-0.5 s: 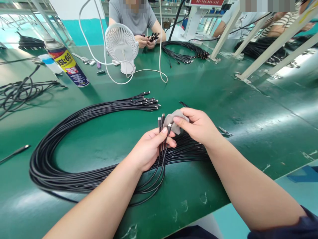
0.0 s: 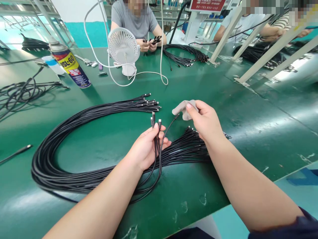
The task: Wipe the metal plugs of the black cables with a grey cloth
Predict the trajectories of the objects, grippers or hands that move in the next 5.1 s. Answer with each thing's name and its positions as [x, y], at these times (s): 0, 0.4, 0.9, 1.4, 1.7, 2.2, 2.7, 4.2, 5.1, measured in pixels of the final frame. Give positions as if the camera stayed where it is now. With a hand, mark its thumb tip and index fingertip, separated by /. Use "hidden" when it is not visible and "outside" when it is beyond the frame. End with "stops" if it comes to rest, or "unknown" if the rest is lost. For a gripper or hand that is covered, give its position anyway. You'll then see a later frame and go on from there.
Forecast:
grey cloth: [184, 109] [177, 120] [174, 123] [182, 120] [177, 128] [178, 133] [172, 127] [176, 129] [171, 127]
small bunch of black cables: [158, 149] [159, 149] [162, 151] stops
left hand: [159, 123]/[163, 129] [164, 124]/[167, 130] [167, 130]/[170, 133] [172, 130]/[166, 135] [171, 130]/[167, 134] [176, 131]/[174, 135] [176, 134]/[172, 134] [176, 130]/[171, 138] [176, 131]/[174, 135]
right hand: [183, 105]/[181, 113] [177, 112]/[175, 115] [168, 130]/[170, 126] [182, 107]/[178, 116] [172, 120]/[170, 125] [168, 130]/[173, 134] [172, 126]/[175, 134] [170, 122]/[170, 128] [171, 124]/[174, 131]

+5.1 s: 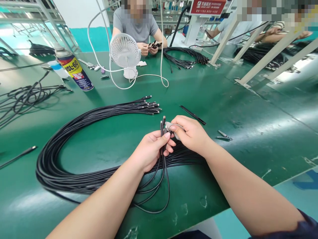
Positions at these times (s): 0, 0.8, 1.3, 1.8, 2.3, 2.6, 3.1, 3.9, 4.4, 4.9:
grey cloth: [171, 129] [174, 128] [177, 136] [179, 137] [180, 139] [179, 139] [172, 136] [179, 128] [176, 136] [180, 127]
right hand: [171, 126]/[174, 133] [172, 123]/[173, 132] [169, 132]/[172, 136] [171, 135]/[172, 136] [170, 136]/[174, 136] [170, 135]/[173, 135] [167, 131]/[170, 134] [175, 123]/[177, 126] [169, 129]/[173, 135] [177, 121]/[178, 124]

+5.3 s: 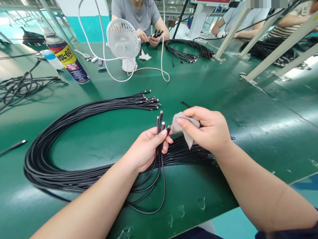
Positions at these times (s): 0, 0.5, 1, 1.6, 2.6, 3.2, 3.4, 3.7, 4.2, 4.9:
grey cloth: [184, 127] [183, 124] [171, 123] [179, 131] [172, 137] [178, 129] [177, 128] [177, 130] [174, 128] [176, 131]
small bunch of black cables: [160, 149] [160, 149] [156, 147] [154, 147] [153, 145] [155, 146] stops
left hand: [173, 130]/[172, 135] [172, 128]/[172, 131] [165, 123]/[166, 126] [164, 125]/[166, 127] [161, 125]/[162, 126] [163, 124]/[166, 125] [161, 124]/[165, 123] [166, 126]/[169, 128] stops
right hand: [177, 121]/[177, 125] [181, 110]/[174, 113] [178, 110]/[167, 115] [184, 123]/[178, 124] [178, 138]/[170, 135] [174, 121]/[175, 126] [174, 120]/[172, 127] [170, 124]/[168, 125] [176, 122]/[168, 125] [164, 131]/[168, 131]

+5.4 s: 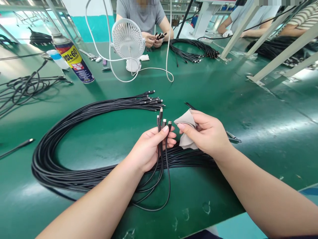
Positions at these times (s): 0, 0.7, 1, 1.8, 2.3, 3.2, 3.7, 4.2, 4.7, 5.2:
grey cloth: [186, 129] [183, 127] [184, 126] [185, 130] [184, 131] [186, 131] [185, 131] [179, 131] [183, 127] [178, 131]
left hand: [173, 126]/[174, 129] [175, 129]/[171, 136] [175, 128]/[174, 133] [175, 131]/[173, 137] [176, 131]/[175, 140] [177, 131]/[177, 138] [177, 131]/[177, 138] [176, 130]/[175, 138] stops
right hand: [178, 124]/[179, 129] [178, 127]/[185, 136] [179, 126]/[180, 132] [179, 129]/[187, 138] [178, 129]/[185, 140] [183, 130]/[198, 141] [182, 129]/[191, 139] [181, 126]/[179, 135] [183, 126]/[181, 135] [180, 128]/[181, 136]

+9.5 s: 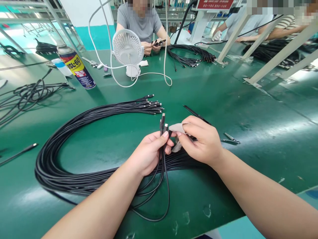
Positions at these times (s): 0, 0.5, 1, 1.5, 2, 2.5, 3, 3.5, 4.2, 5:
right hand: [182, 130]/[179, 139] [181, 132]/[176, 140] [181, 131]/[178, 139] [178, 133]/[172, 138] [178, 133]/[175, 141] [180, 132]/[176, 139] [179, 133]/[175, 139] [179, 134]/[178, 141] stops

